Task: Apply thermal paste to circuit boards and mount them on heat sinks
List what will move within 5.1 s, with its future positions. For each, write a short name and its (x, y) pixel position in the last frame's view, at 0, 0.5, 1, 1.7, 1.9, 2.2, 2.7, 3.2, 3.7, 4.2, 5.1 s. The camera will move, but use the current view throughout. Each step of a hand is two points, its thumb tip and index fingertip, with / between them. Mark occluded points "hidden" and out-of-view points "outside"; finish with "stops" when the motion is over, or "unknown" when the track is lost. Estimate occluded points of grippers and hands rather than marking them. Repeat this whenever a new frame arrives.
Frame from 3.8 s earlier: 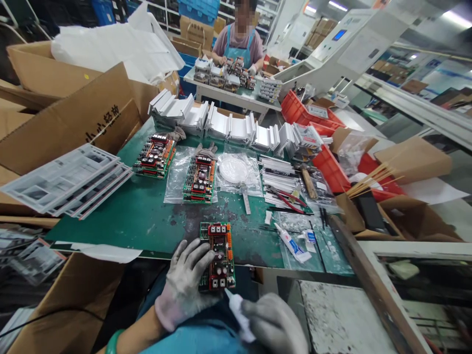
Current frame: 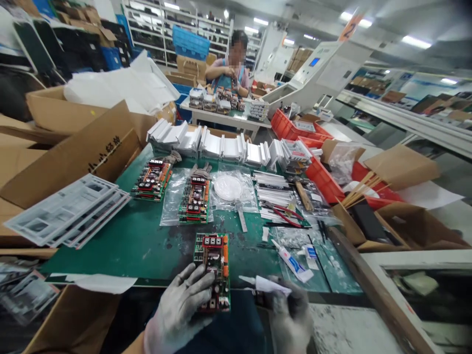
white paste tube: (268, 285) (258, 268) (260, 265) (252, 252) (243, 246) (226, 248) (233, 252) (221, 279) (197, 278) (236, 303) (234, 344)
red and green circuit board: (212, 271) (193, 192) stops
red and green circuit board: (153, 176) (153, 176) (149, 177) (210, 283) (210, 284) (211, 284) (211, 284) (210, 284) (210, 270) (211, 283) (213, 282)
left hand: (211, 305)/(214, 293) (189, 216)/(188, 192) (144, 194)/(146, 186) (212, 322)/(215, 305) (212, 318)/(205, 281) (213, 318)/(206, 283) (212, 317)/(206, 284) (211, 316)/(206, 283) (210, 311)/(205, 281) (213, 318)/(207, 282) (214, 313)/(208, 281)
right hand: (274, 288)/(277, 284) (267, 266)/(264, 258) (271, 264)/(268, 256) (263, 251)/(259, 247) (245, 248)/(248, 243) (230, 249)/(229, 243) (236, 251)/(237, 249) (227, 292)/(221, 286) (198, 297)/(189, 294) (246, 305)/(243, 294) outside

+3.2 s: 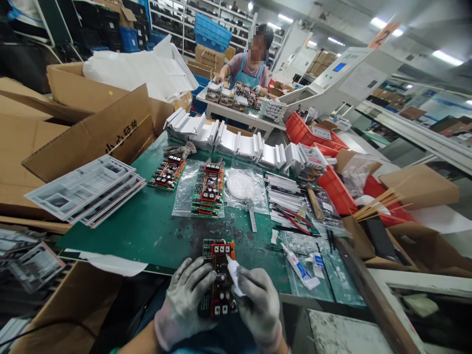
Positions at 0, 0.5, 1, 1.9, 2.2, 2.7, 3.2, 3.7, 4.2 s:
white paste tube: (235, 274) (213, 271) (248, 300) (248, 340) (218, 341) (221, 341) (266, 259) (259, 251) (258, 257)
red and green circuit board: (219, 277) (221, 264) (220, 276) (222, 276) stops
left hand: (219, 308)/(216, 276) (219, 303)/(216, 274) (221, 311)/(217, 275) (222, 306)/(218, 275) (219, 303)/(218, 275) (218, 302)/(218, 274) (221, 311)/(226, 296) (221, 310)/(223, 298) (222, 311)/(223, 300)
right hand: (241, 288)/(235, 282) (214, 290)/(203, 285) (260, 303)/(255, 292) outside/(252, 351) outside outside (273, 263)/(271, 257) (266, 252)/(265, 249) (264, 258)/(263, 254)

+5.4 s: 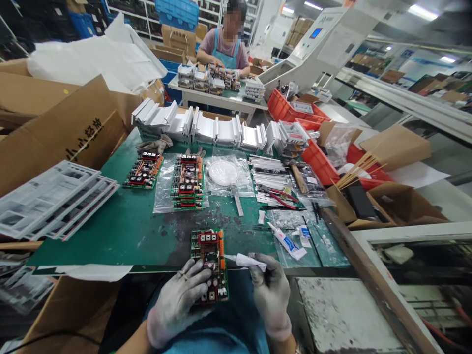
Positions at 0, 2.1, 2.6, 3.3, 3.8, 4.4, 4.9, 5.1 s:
white paste tube: (248, 262) hidden hidden (242, 230) (225, 230) (235, 233) (229, 253) (206, 261)
red and green circuit board: (209, 265) (189, 168) stops
red and green circuit board: (145, 170) (137, 173) (115, 171) (211, 265) (211, 264) (212, 263) (212, 262) (211, 255)
left hand: (211, 300)/(209, 290) (141, 182)/(137, 181) (122, 209)/(134, 193) (215, 297)/(208, 265) (217, 292)/(209, 264) (218, 291)/(209, 265) (219, 291)/(209, 264) (215, 289)/(208, 263)

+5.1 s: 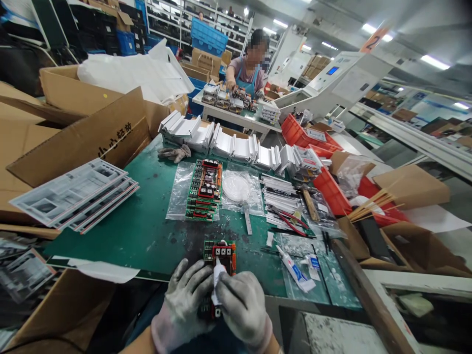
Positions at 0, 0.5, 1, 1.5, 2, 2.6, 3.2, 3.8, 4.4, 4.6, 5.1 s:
white paste tube: (218, 276) (226, 275) (238, 306) (252, 329) (218, 344) (275, 298) (259, 250) (258, 256) (261, 268) (261, 274) (262, 279)
left hand: (221, 308)/(216, 278) (220, 308)/(217, 278) (222, 310)/(217, 280) (219, 310)/(218, 278) (217, 304)/(218, 278) (228, 324)/(225, 291) (221, 313)/(223, 297) stops
right hand: (225, 291)/(214, 288) (235, 289)/(226, 285) (247, 313)/(241, 303) (262, 342)/(259, 327) outside (279, 304)/(282, 294) (267, 251)/(265, 248) (265, 257)/(263, 254) (268, 267)/(266, 264) (268, 273)/(266, 270) (267, 281)/(266, 278)

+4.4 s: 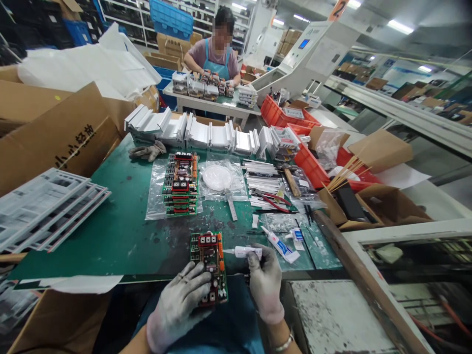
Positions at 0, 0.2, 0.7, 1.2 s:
white paste tube: (246, 252) (246, 257) (247, 262) (248, 269)
right hand: (251, 250)/(251, 247) (251, 255)/(251, 253) (251, 262)/(251, 260) (253, 270)/(252, 267)

